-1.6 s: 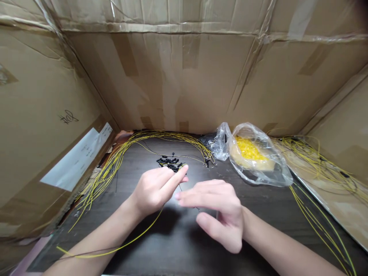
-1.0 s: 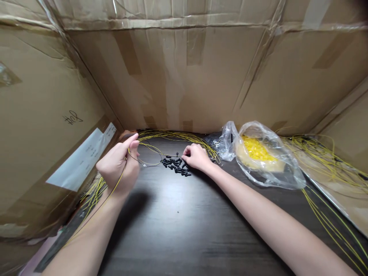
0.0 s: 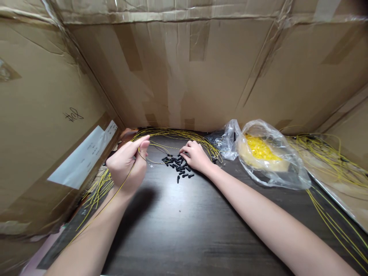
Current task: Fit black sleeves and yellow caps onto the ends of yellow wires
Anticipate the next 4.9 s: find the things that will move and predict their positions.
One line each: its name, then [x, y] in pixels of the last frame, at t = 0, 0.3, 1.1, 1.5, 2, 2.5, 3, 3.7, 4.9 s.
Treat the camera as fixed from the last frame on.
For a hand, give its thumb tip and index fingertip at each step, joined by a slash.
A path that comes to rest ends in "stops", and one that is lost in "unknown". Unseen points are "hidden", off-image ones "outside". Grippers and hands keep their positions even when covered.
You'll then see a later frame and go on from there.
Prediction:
thin yellow wire: [139, 150] [138, 150] [139, 150] [142, 151] [109, 141] [161, 159] [165, 154] [168, 154] [131, 153]
yellow wire with black sleeve: [161, 146] [161, 145] [162, 136] [163, 138] hidden hidden hidden hidden hidden
left hand: [147, 145]/[150, 139] [147, 145]/[149, 138] [148, 146]/[149, 137] [150, 148]/[150, 136] [124, 134]/[67, 112] [159, 154]/[161, 134] [161, 154]/[168, 145] [164, 155]/[169, 148] [200, 171]/[195, 181]
right hand: [181, 154]/[180, 154] [183, 150]/[183, 150] [188, 140]/[187, 140] [192, 144]/[188, 139] [195, 157]/[193, 157] [199, 162]/[198, 161] [176, 159]/[169, 167] [181, 174]/[176, 180] [197, 176]/[196, 184]

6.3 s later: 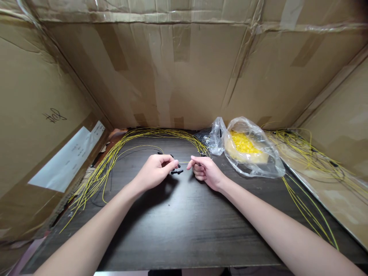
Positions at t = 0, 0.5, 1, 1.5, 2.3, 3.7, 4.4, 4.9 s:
thin yellow wire: [118, 157] [118, 157] [117, 157] [117, 157] [117, 159] [113, 164] stops
left hand: [180, 162]/[176, 172] [179, 162]/[176, 171] [178, 162]/[175, 170] [177, 162]/[175, 169] [181, 168]/[178, 174] [179, 169]/[174, 175] [178, 170]/[173, 176] [176, 171]/[172, 176]
right hand: [192, 158]/[189, 169] [190, 166]/[192, 167] [192, 165]/[194, 165] [193, 163]/[195, 164] [192, 165]/[195, 166] [196, 161]/[198, 162] [196, 161]/[198, 162] [194, 155]/[193, 166]

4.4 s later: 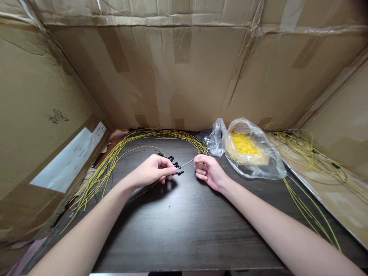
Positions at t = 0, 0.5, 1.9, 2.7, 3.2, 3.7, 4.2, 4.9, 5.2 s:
thin yellow wire: [114, 166] [114, 167] [111, 173] [110, 175] stops
left hand: [179, 171]/[173, 177] [177, 172]/[172, 177] [185, 174]/[181, 180] [186, 176]/[184, 181] [187, 175]/[181, 182] [186, 178]/[182, 184] [186, 179]/[182, 183] [189, 180]/[185, 184] [188, 182]/[185, 185]
right hand: [196, 162]/[198, 163] [195, 156]/[193, 167] [188, 171]/[190, 176] [188, 175]/[189, 178] [187, 168]/[186, 175] [186, 178]/[188, 182] [188, 180]/[189, 180] stops

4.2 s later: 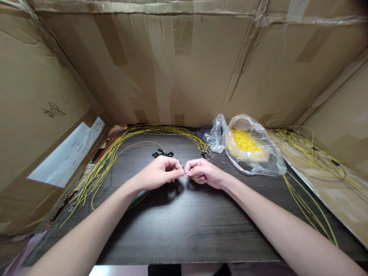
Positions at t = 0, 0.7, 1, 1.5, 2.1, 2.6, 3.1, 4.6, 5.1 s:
right hand: [188, 176]/[189, 176] [188, 177]/[189, 177] [188, 178]/[189, 177] [187, 171]/[186, 169] [186, 172]/[186, 173] [187, 173]/[187, 174] [189, 171]/[189, 171] [187, 175]/[187, 178] [188, 176]/[187, 179]

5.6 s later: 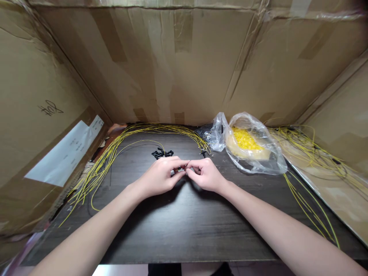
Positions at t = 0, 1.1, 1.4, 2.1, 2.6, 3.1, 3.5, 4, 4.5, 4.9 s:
left hand: [184, 172]/[194, 167] [186, 168]/[184, 174] [187, 163]/[183, 179] [185, 174]/[182, 179] [185, 175]/[183, 180] [184, 173]/[183, 177] [182, 172]/[182, 178] [184, 170]/[192, 168] [185, 168]/[184, 172] [183, 165]/[182, 170]
right hand: [189, 172]/[189, 177] [188, 171]/[187, 176] [188, 177]/[186, 183] [188, 177]/[182, 181] [189, 176]/[188, 180] [188, 176]/[183, 178] [188, 175]/[186, 178] [187, 169]/[186, 175] [188, 168]/[185, 172] [193, 154]/[186, 156]

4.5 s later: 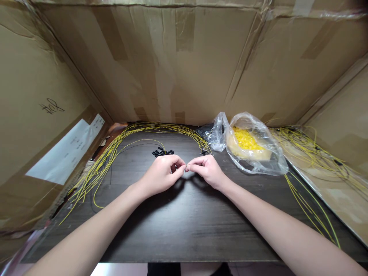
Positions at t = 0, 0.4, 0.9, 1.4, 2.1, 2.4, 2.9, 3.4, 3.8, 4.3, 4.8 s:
small black sleeve: hidden hidden hidden [195, 161] [188, 161] [188, 158] [186, 159] stops
left hand: [185, 168]/[185, 172] [183, 165]/[182, 169] [185, 165]/[185, 167] [198, 166]/[198, 167] [191, 164]/[191, 165] [186, 159]/[186, 162] [186, 161]/[185, 166] [183, 165]/[183, 168] stops
right hand: [188, 167]/[186, 172] [194, 154]/[186, 156] [192, 161]/[188, 150] [193, 154]/[190, 145] [189, 158]/[186, 157] [190, 157]/[188, 156] [189, 160]/[186, 159] [188, 162]/[184, 161] stops

